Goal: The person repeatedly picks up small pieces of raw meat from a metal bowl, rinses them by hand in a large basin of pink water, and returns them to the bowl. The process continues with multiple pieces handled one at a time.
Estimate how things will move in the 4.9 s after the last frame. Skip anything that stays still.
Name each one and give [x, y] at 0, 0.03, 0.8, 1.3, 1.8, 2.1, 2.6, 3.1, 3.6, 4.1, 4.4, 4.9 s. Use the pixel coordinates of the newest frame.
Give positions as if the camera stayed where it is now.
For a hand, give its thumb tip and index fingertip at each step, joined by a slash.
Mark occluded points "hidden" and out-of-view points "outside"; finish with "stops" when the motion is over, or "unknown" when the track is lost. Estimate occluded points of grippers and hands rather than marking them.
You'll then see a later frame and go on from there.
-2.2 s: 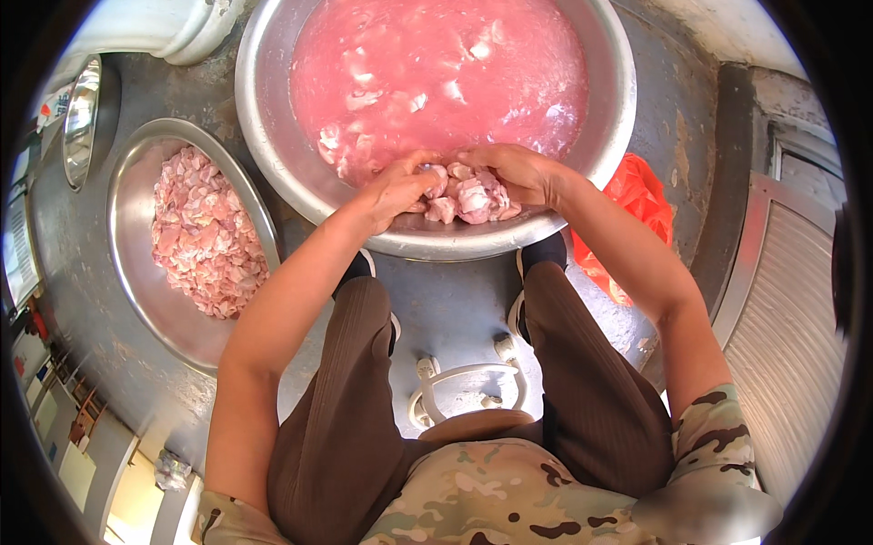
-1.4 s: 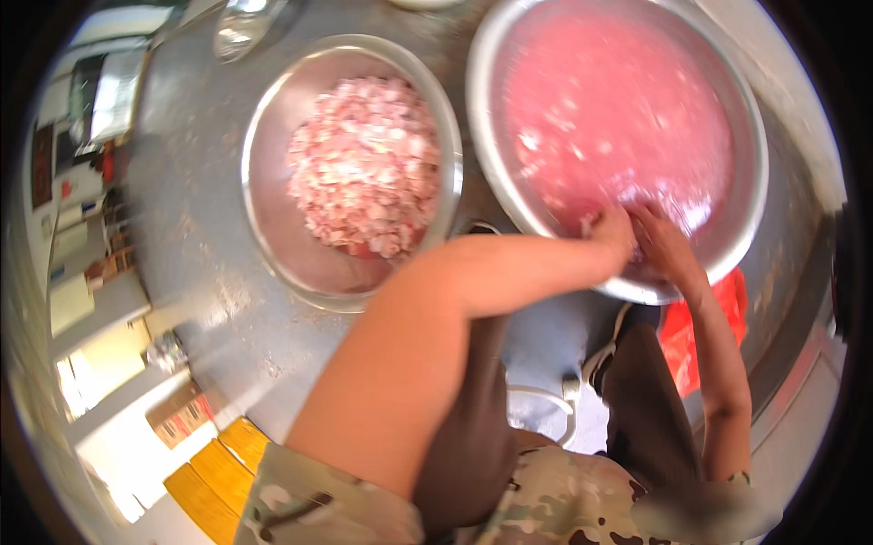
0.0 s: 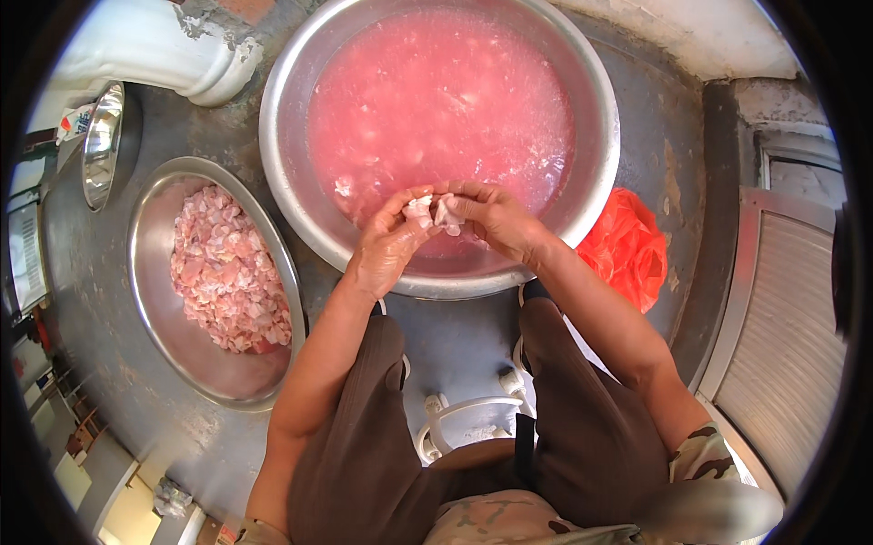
raw meat piece: [419, 210] [415, 210] [434, 210] [431, 209] [431, 211] [426, 209] [423, 205] [453, 208] [418, 221] [425, 213] [435, 211] [416, 229]
left hand: [426, 217]/[430, 191] [421, 214]/[428, 190] [418, 209]/[426, 207] [413, 204]/[423, 205] [418, 205]/[427, 206] [422, 206]/[428, 205] [404, 204]/[419, 199] [434, 205]/[450, 202] [408, 213]/[443, 189] [404, 216]/[442, 180] [424, 224]/[446, 181] [399, 198]/[428, 190]
right hand: [447, 199]/[432, 194] [451, 194]/[434, 192] [442, 199]/[436, 197] [446, 200]/[439, 207] [451, 211]/[450, 189] [446, 216]/[450, 202] [628, 218]/[636, 211] [556, 187]/[548, 162] [490, 180]/[476, 178] [430, 239]/[439, 214] [443, 230]/[443, 203] [431, 254]/[415, 215]

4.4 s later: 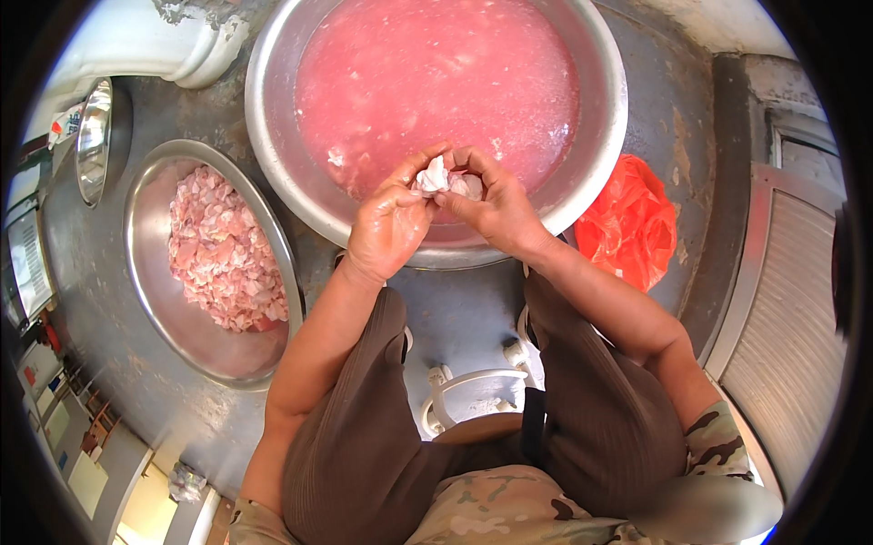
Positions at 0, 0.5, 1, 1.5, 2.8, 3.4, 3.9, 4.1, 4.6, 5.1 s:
raw meat piece: [432, 176] [414, 195] [398, 212] [416, 210] [418, 220] [426, 218] [424, 207] [422, 211] [419, 211] [392, 209]
raw meat piece: hidden hidden [461, 193] [463, 177] [437, 177] [437, 174] [424, 158] [425, 167] [426, 168] [397, 164]
left hand: [421, 190]/[444, 144] [396, 164]/[426, 155] [399, 175]/[410, 169] [435, 177]/[439, 170] [417, 171]/[435, 173] [409, 167]/[437, 170] [407, 172]/[431, 150] [412, 176]/[436, 154] [415, 186]/[426, 153] [385, 182]/[391, 151]
right hand: [441, 196]/[442, 167] [429, 221]/[411, 181] [465, 199]/[453, 186] [473, 176]/[444, 160] [453, 164]/[447, 168] [468, 188]/[439, 140] [465, 186]/[446, 140] [464, 172]/[457, 132] [468, 165]/[465, 146] [468, 184]/[464, 162]

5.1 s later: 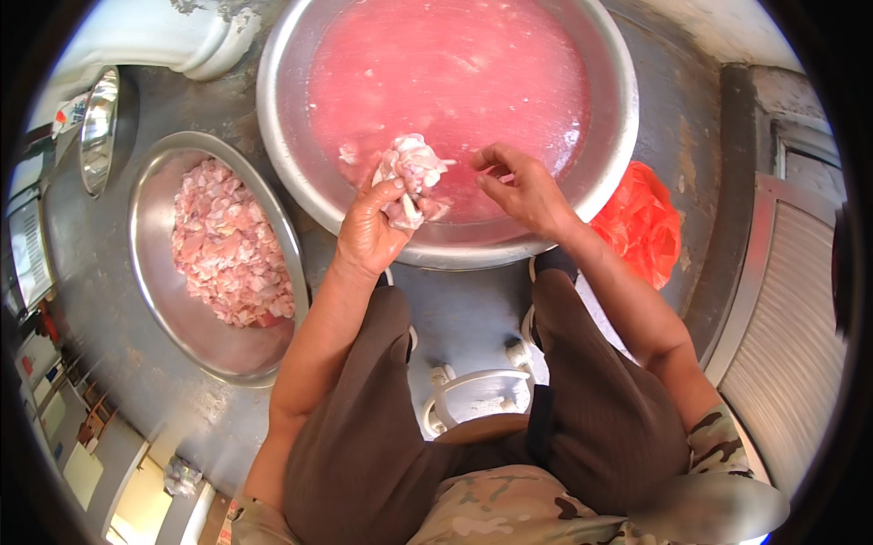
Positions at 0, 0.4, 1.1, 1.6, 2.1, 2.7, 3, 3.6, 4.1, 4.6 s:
raw meat piece: [405, 208] [266, 251] hidden hidden hidden hidden hidden hidden hidden hidden
raw meat piece: [412, 163] [251, 199] hidden hidden hidden hidden hidden hidden hidden hidden
raw meat piece: hidden hidden [485, 187] [459, 175] [450, 178] [435, 169] [431, 168] [431, 197] [358, 180] hidden
raw meat piece: hidden hidden hidden hidden hidden [489, 169] [477, 166] [446, 187] hidden hidden
left hand: [400, 181]/[405, 150] [237, 219]/[250, 207] [421, 177]/[426, 159] [447, 183]/[448, 171] [428, 175]/[436, 166] [406, 163]/[428, 157] [406, 163]/[426, 158] [428, 164]/[445, 173] [325, 165]/[344, 164] [374, 188]/[372, 169]
right hand: [480, 186]/[477, 164] [450, 215]/[449, 201] [487, 167]/[469, 169] [476, 179]/[460, 168] [469, 190]/[458, 164] [496, 166]/[480, 154] [488, 160]/[477, 163] [457, 161]/[459, 187] [438, 203]/[420, 175] [448, 180]/[436, 183]

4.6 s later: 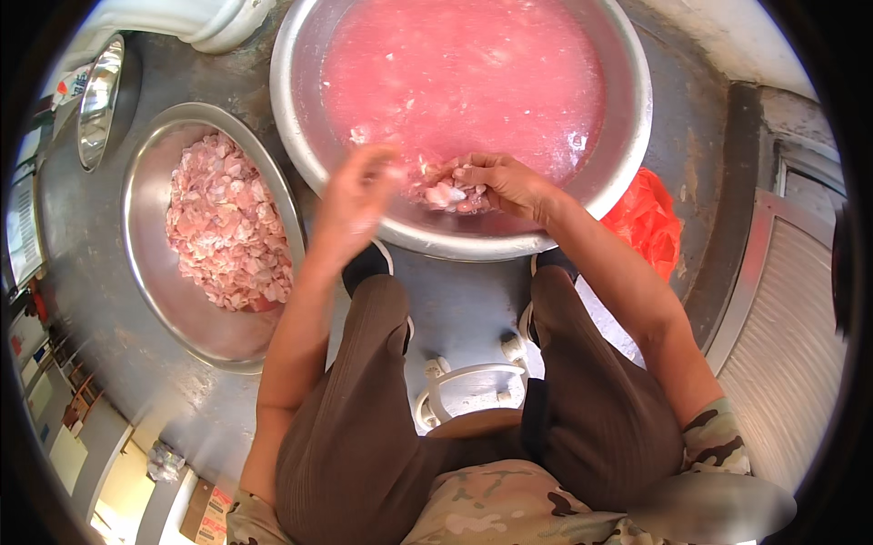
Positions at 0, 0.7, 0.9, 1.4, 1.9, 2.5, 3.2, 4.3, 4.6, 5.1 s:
raw meat piece: [446, 193] [465, 174] [456, 174] [404, 163] [424, 162] [422, 160] [396, 166] [204, 201] hidden hidden
raw meat piece: hidden hidden hidden hidden [456, 162] [458, 164] [436, 163] [236, 177] hidden hidden
raw meat piece: hidden hidden hidden hidden hidden hidden hidden [451, 192] [467, 143] [436, 148]
left hand: [389, 172]/[388, 152] [459, 176]/[461, 158] [442, 161]/[456, 159] [396, 131]/[407, 144] [449, 163]/[450, 154] [445, 163]/[444, 141] [421, 163]/[422, 148] [226, 196]/[211, 179] [335, 146]/[327, 119] [417, 142]/[423, 131]
right hand: [462, 171]/[448, 173] [474, 162]/[466, 182] [470, 155]/[463, 189] [446, 205]/[435, 193] [469, 155]/[460, 156] [467, 166]/[466, 160] [460, 163]/[450, 157] [454, 193]/[441, 190] [469, 155]/[457, 147] [466, 152]/[451, 158]

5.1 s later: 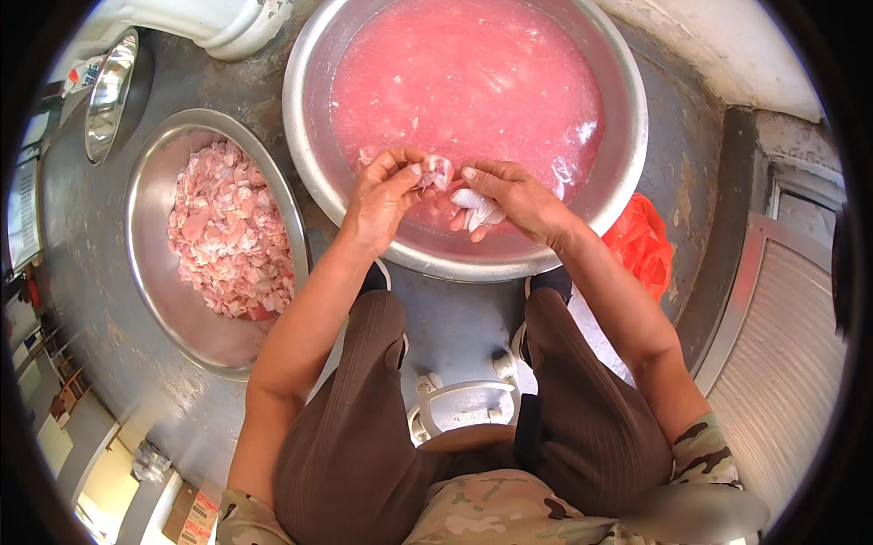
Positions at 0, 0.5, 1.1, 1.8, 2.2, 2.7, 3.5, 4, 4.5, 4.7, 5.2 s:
raw meat piece: [435, 172] [423, 176] [435, 173] hidden hidden [406, 199] [443, 212] [417, 207] hidden hidden hidden
raw meat piece with white skin: [476, 207] [481, 184] [470, 185] [450, 182] [448, 183] [480, 192] [460, 165] [437, 170] hidden hidden hidden
raw meat piece: hidden hidden hidden hidden hidden hidden hidden hidden hidden [444, 209] [461, 187]
clump of raw meat pieces: hidden hidden hidden hidden hidden hidden hidden hidden [441, 210] [467, 227] [483, 210]
left hand: [418, 165]/[423, 154] [411, 176]/[417, 153] [431, 176]/[440, 145] [430, 191]/[433, 137] [434, 192]/[440, 145] [399, 162]/[412, 157] [441, 181]/[438, 175] [412, 177]/[412, 168] [223, 193]/[212, 170] [411, 195]/[416, 177] [452, 190]/[459, 181]
right hand: [464, 177]/[449, 182] [473, 172]/[459, 160] [452, 178]/[453, 178] [465, 170]/[452, 180] [467, 163]/[449, 180] [495, 151]/[465, 165] [486, 163]/[461, 136] [466, 150]/[449, 148] [443, 223]/[424, 205] [456, 214]/[443, 196] [475, 177]/[461, 194]

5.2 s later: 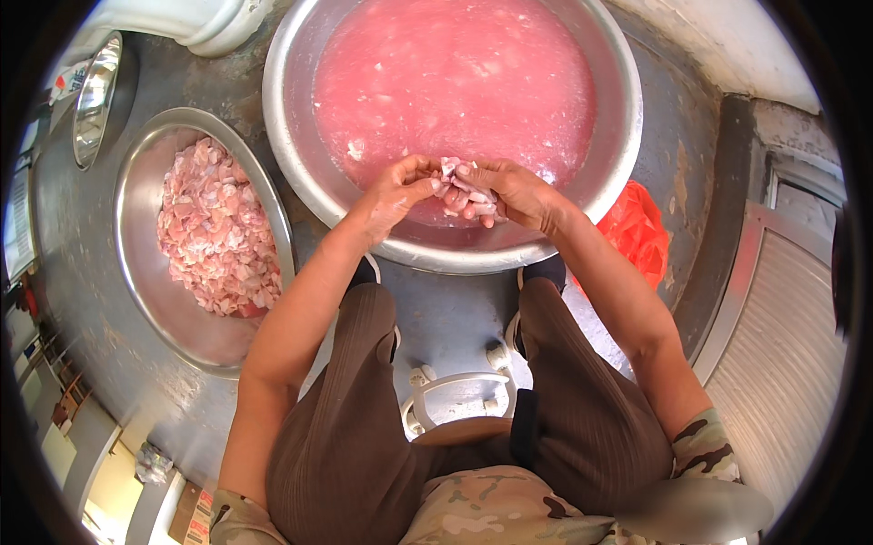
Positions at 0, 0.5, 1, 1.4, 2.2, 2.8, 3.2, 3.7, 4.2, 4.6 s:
raw meat piece: [449, 177] [427, 166] [436, 168] [434, 167] [423, 163] [433, 167] [433, 163] [416, 166] [410, 171] [414, 182]
clump of raw meat pieces: [472, 200] [481, 175] [473, 185] [464, 172] [465, 173] [481, 179] [477, 179] [475, 174] [448, 162] [425, 159]
left hand: [439, 180]/[446, 170] [412, 157]/[428, 156] [418, 157]/[434, 165] [419, 142]/[441, 159] [420, 160]/[427, 142] [425, 163]/[438, 147] [422, 160]/[434, 144] [413, 153]/[422, 144] [439, 169]/[436, 149] [416, 164]/[425, 147]
right hand: [462, 166]/[449, 184] [475, 153]/[468, 160] [455, 160]/[447, 164] [449, 179]/[440, 170] [445, 174]/[437, 169] [451, 158]/[454, 167] [454, 163]/[455, 157] [470, 153]/[461, 151] [450, 170]/[445, 151] [460, 169]/[451, 140]

